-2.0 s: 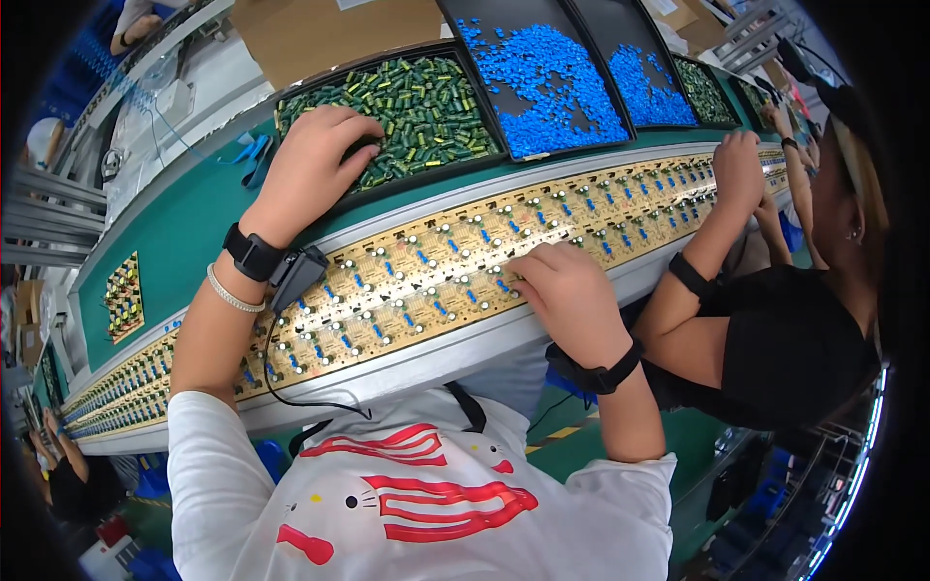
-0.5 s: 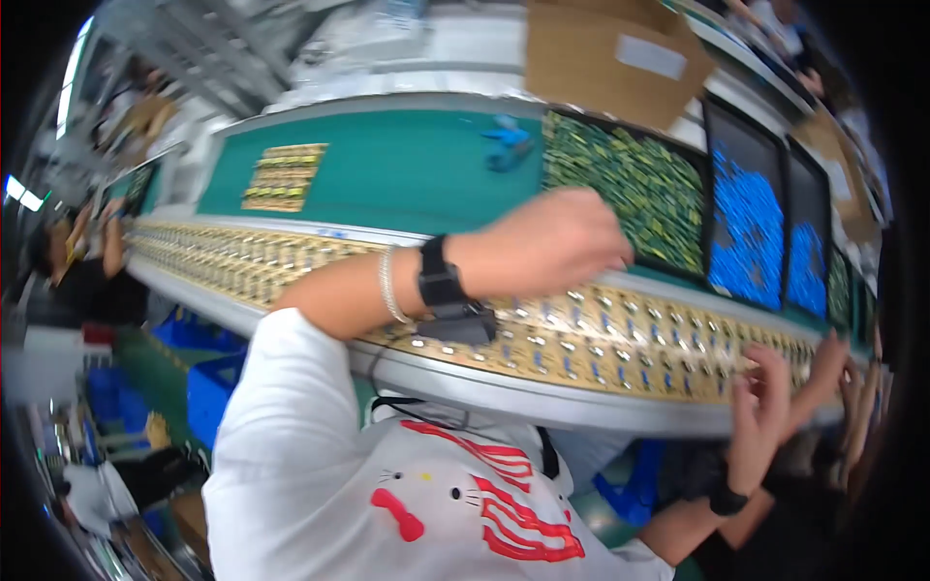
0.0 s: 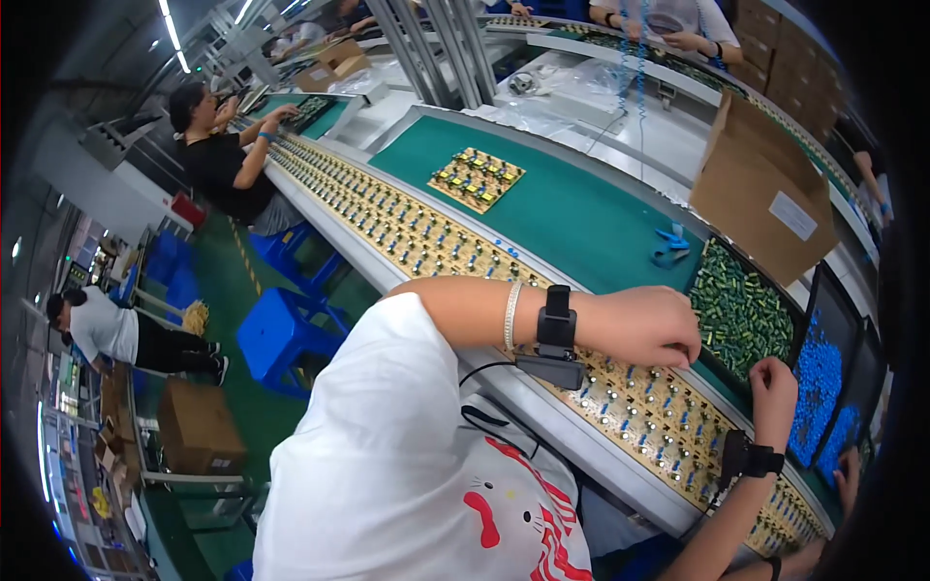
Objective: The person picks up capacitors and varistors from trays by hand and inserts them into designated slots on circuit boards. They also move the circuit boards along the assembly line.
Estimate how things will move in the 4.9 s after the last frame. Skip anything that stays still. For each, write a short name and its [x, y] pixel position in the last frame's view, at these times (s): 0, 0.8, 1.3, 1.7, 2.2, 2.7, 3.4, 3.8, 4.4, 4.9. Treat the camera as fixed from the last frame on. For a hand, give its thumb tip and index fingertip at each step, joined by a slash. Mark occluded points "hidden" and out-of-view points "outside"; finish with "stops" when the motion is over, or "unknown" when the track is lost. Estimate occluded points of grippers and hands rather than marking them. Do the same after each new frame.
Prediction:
green capacitor: hidden [726, 390] [732, 446] hidden hidden hidden hidden hidden hidden hidden
green capacitor: hidden hidden hidden hidden hidden hidden hidden [723, 528] [740, 519] [740, 515]
left hand: [680, 372]/[681, 364] [723, 388]/[728, 385] [736, 438]/[734, 437] [734, 469]/[741, 470] [734, 470]/[739, 467] [733, 473]/[734, 467] [732, 480]/[736, 474] [777, 407]/[780, 400] [783, 414]/[780, 406] [789, 408]/[785, 403]
right hand: [757, 372]/[761, 371] [773, 491]/[778, 484] [695, 545]/[699, 543] [693, 554]/[700, 551] [694, 552]/[696, 548] [692, 552]/[699, 547] [695, 546]/[701, 540] [718, 535]/[727, 528] [729, 523]/[744, 512] [730, 518]/[746, 506]

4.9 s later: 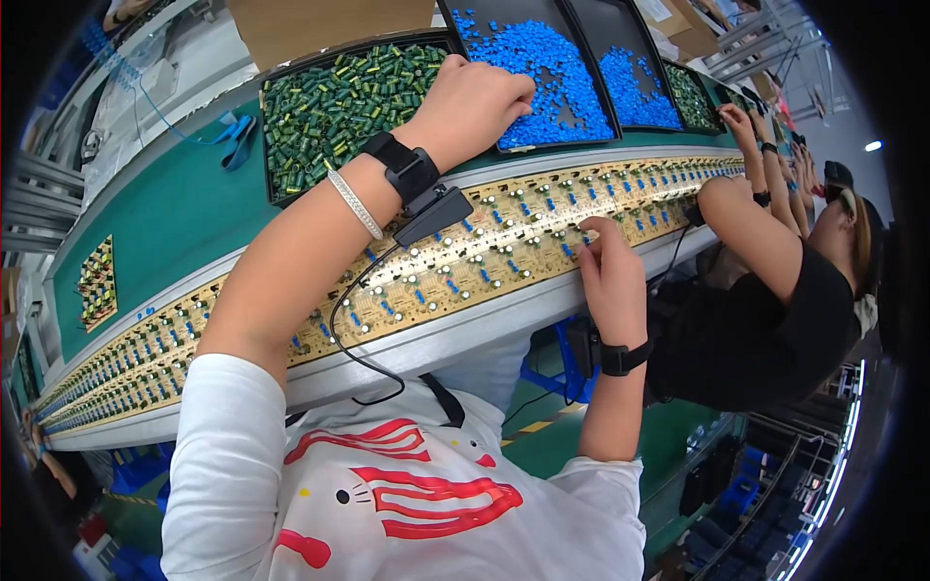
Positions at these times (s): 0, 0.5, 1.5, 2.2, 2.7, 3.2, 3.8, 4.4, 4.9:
left hand: [524, 113]/[515, 113] [527, 100]/[529, 99] [517, 249]/[526, 249] [505, 248]/[519, 244] [500, 252]/[519, 248] [497, 257]/[521, 260] [498, 257]/[530, 254] [323, 127]/[327, 116] [333, 120]/[336, 109]
right hand: [582, 248]/[585, 225] [563, 252]/[567, 238] [518, 113]/[525, 109] [530, 107]/[528, 110] [530, 111]/[531, 111] [567, 101]/[567, 98] [572, 212]/[565, 197] [520, 269]/[517, 251] [529, 275]/[525, 261]

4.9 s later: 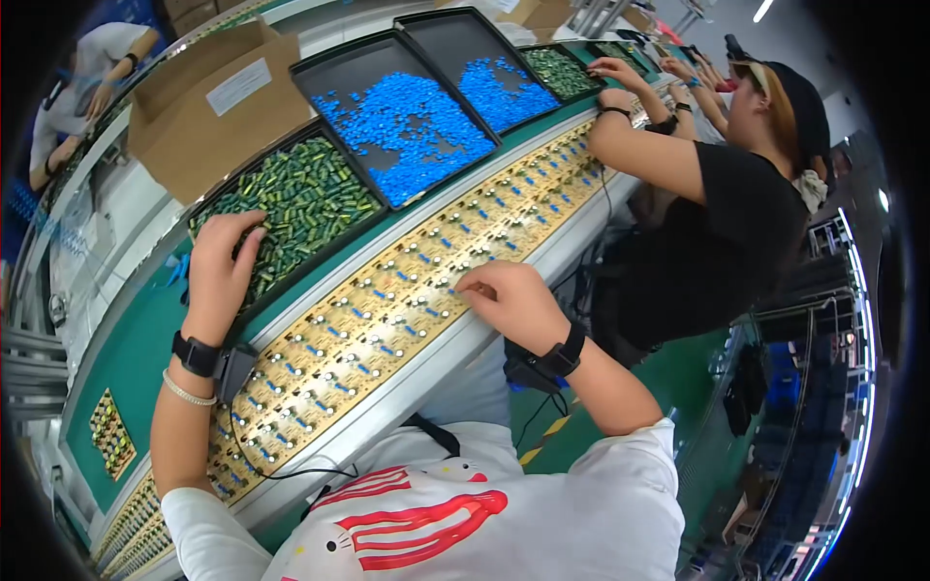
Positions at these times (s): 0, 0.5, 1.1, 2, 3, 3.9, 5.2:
green capacitor: hidden hidden [269, 249] [361, 282] hidden hidden hidden
green capacitor: hidden hidden hidden [351, 168] [540, 284] hidden [502, 267]
left hand: [257, 234]/[255, 224] [256, 230]/[256, 220] [255, 265]/[266, 240] [351, 287]/[363, 273] [429, 258]/[440, 253] [305, 196]/[291, 186] [279, 210]/[277, 204]
right hand: [468, 298]/[460, 288] [464, 296]/[461, 287] [450, 261]/[460, 250] [349, 176]/[349, 165] [536, 293]/[536, 280] [542, 243]/[548, 227] [509, 272]/[506, 259]

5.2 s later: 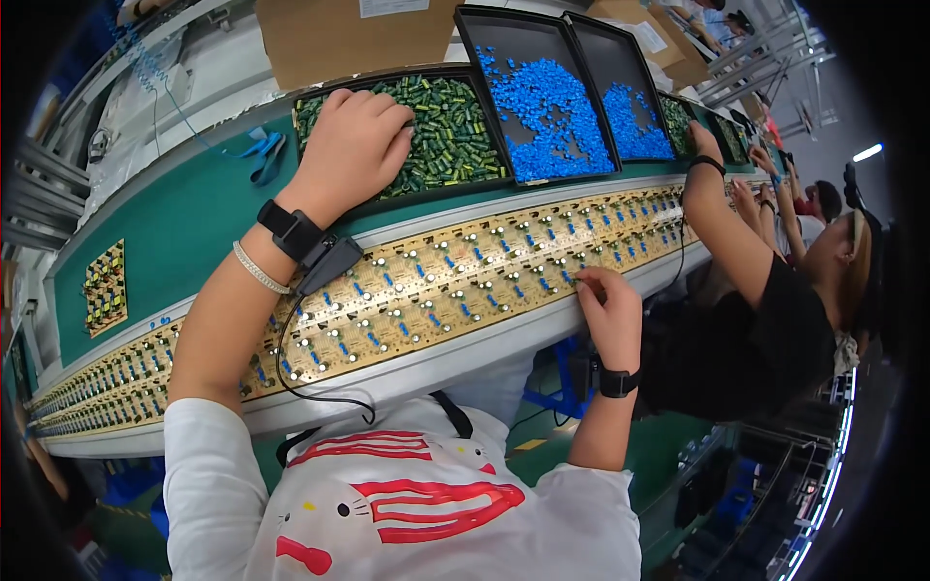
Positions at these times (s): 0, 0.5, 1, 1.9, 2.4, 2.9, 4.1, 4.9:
green capacitor: hidden hidden hidden [477, 210] [525, 239] hidden hidden hidden
left hand: [404, 131]/[403, 125] [408, 138]/[396, 139] [406, 160]/[418, 143] [469, 208]/[485, 206] [524, 236]/[529, 231] [529, 233]/[539, 233] [402, 160]/[417, 134] [402, 160]/[392, 154]
right hand: [582, 286]/[583, 274] [575, 284]/[580, 278] [566, 237]/[573, 213] [538, 171]/[535, 154] [569, 348]/[573, 337] [571, 341]/[572, 332] [539, 326]/[536, 313] [536, 303]/[535, 293]

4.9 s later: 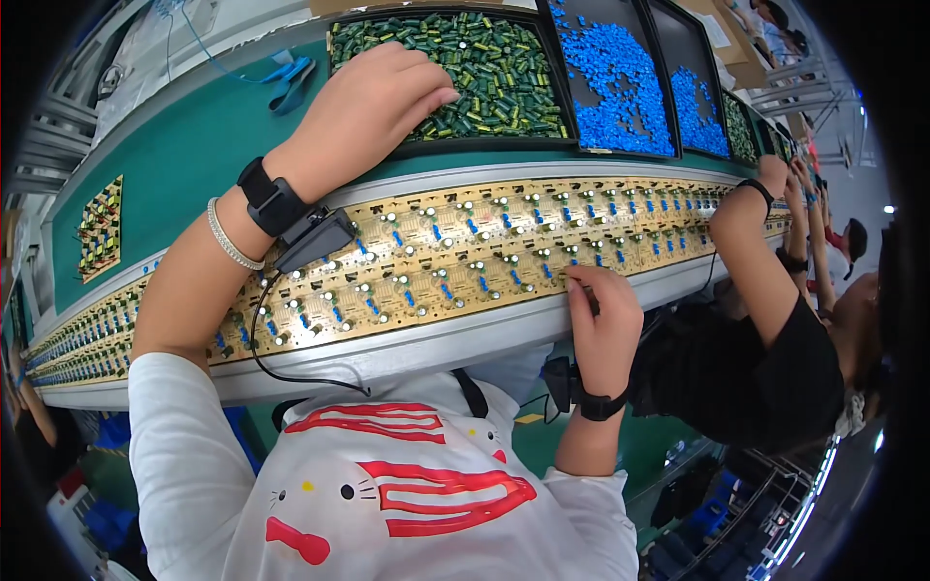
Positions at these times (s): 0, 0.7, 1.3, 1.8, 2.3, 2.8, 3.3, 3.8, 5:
green capacitor: hidden [457, 85] [514, 224] [517, 211] [587, 212] hidden hidden hidden hidden
green capacitor: hidden hidden hidden hidden [674, 225] [649, 284] [640, 284] [626, 275] hidden
left hand: [449, 101]/[438, 92] [443, 94]/[454, 80] [497, 219]/[515, 213] [509, 208]/[518, 207] [580, 211]/[589, 207] [594, 212]/[603, 210] [590, 215]/[598, 215] [590, 217]/[603, 215] [591, 122]/[589, 123]
right hand: [574, 284]/[575, 273] [555, 292]/[554, 272] [510, 109]/[513, 92] [518, 101]/[509, 96] [670, 238]/[675, 220] [644, 293]/[656, 279] [636, 295]/[645, 282] [627, 286]/[631, 273] [616, 271]/[618, 264]

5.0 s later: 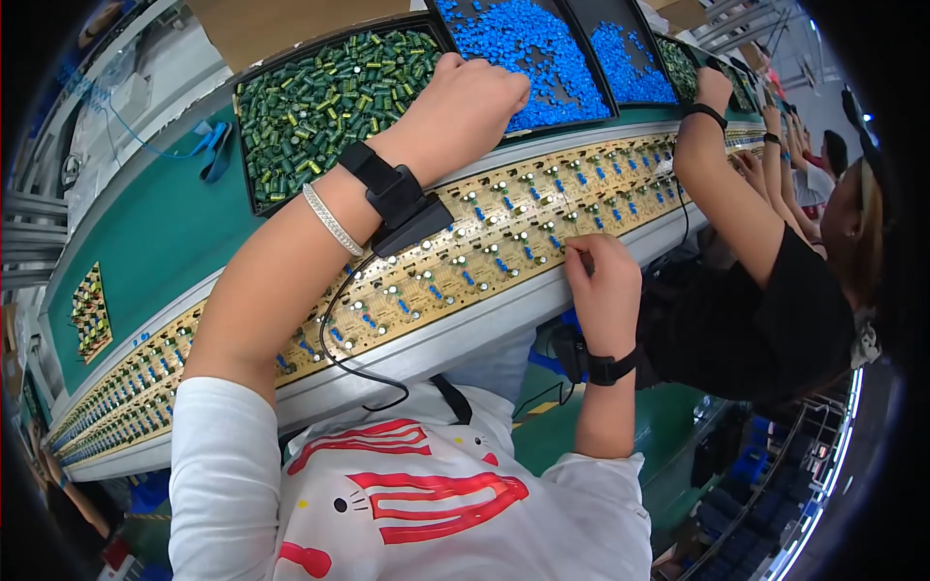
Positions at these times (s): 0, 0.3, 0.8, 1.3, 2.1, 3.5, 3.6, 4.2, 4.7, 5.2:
yellow circuit board panel: [532, 216] [532, 216] [536, 213] [536, 215] [545, 214] [586, 189] stops
left hand: [509, 106]/[508, 108] [510, 107]/[512, 107] [508, 117]/[510, 109] [509, 118]/[509, 109] [506, 116]/[506, 110] [511, 106]/[510, 97] [508, 100]/[503, 88] [482, 83]/[490, 73] [540, 222]/[554, 222] [530, 224]/[548, 227]
right hand: [573, 252]/[573, 244] [567, 253]/[567, 244] [593, 247]/[601, 228] [589, 246]/[597, 230] [586, 247]/[595, 224] [635, 189]/[650, 172] [623, 151]/[631, 136] [515, 85]/[520, 85] [617, 202]/[617, 193] [605, 274]/[609, 266]

